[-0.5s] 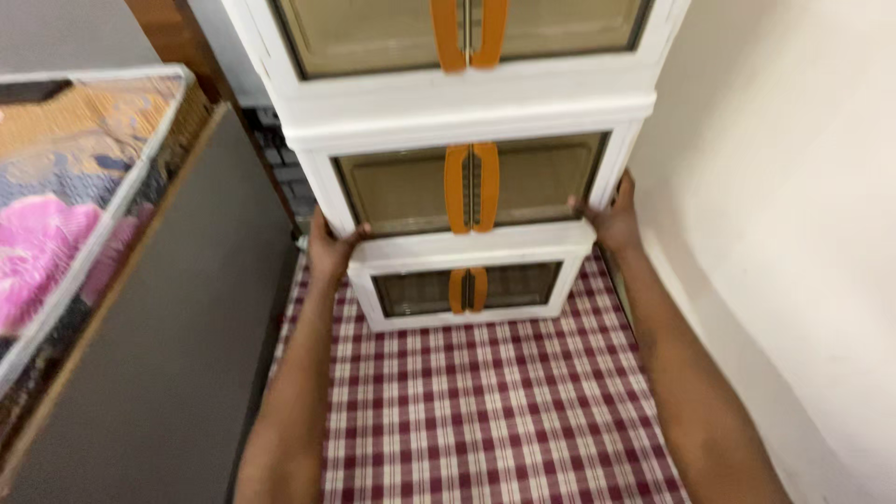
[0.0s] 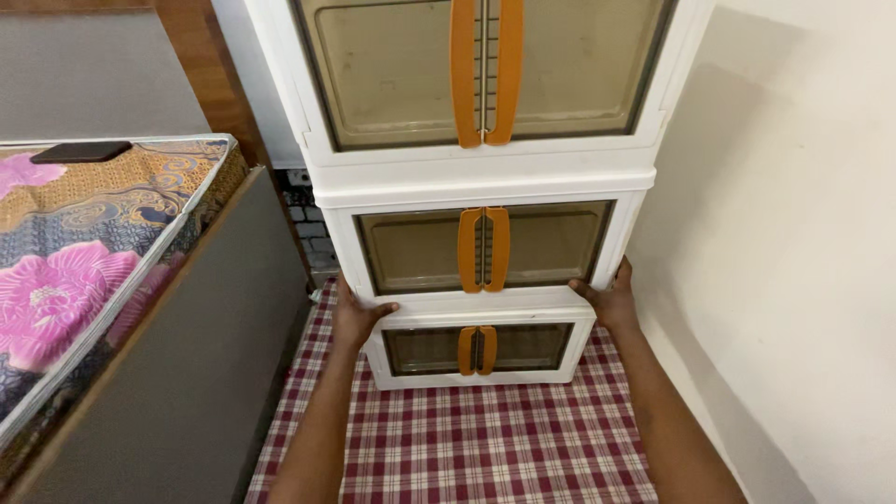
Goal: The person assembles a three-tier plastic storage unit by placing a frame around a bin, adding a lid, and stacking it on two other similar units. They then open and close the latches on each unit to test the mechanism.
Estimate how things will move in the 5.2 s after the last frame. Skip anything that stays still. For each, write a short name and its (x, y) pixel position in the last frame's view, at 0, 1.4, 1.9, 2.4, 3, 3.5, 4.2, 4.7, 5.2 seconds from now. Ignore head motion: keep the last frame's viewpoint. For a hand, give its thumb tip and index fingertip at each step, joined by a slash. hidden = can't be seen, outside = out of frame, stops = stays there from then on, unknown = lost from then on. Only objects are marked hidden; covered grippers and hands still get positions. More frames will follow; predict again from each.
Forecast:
left hand: (396, 307)/(350, 267) (395, 319)/(355, 287) (379, 282)/(338, 264) (389, 177)/(386, 155) (390, 36)/(399, 51) outside (462, 37)/(449, 29) (454, 21)/(449, 21) (456, 19)/(452, 21)
right hand: (571, 280)/(615, 250) (574, 291)/(615, 256) (580, 254)/(617, 238) (562, 148)/(580, 130) (523, 38)/(543, 34) outside (508, 3)/(515, 13) outside outside/(507, 10)

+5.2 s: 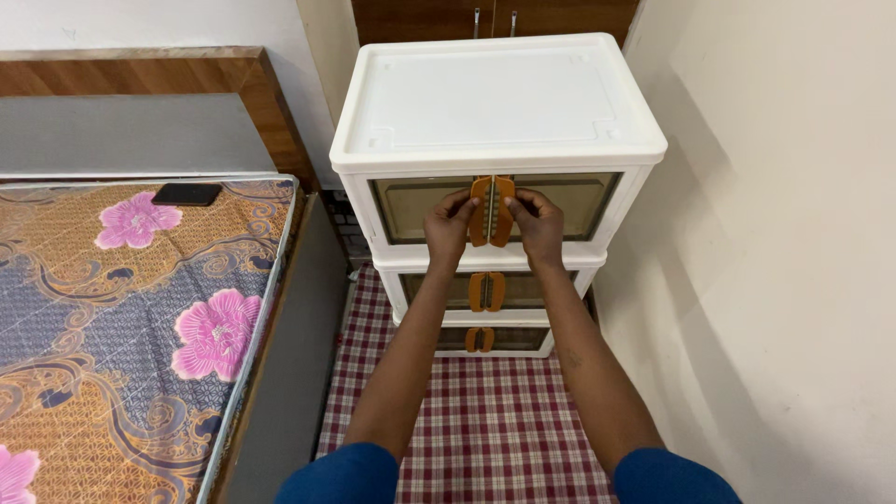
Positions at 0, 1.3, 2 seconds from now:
left hand: (477, 200)/(475, 192) (466, 200)/(461, 195) (354, 148)/(347, 134)
right hand: (509, 199)/(509, 195) (518, 196)/(516, 196) (654, 135)/(665, 121)

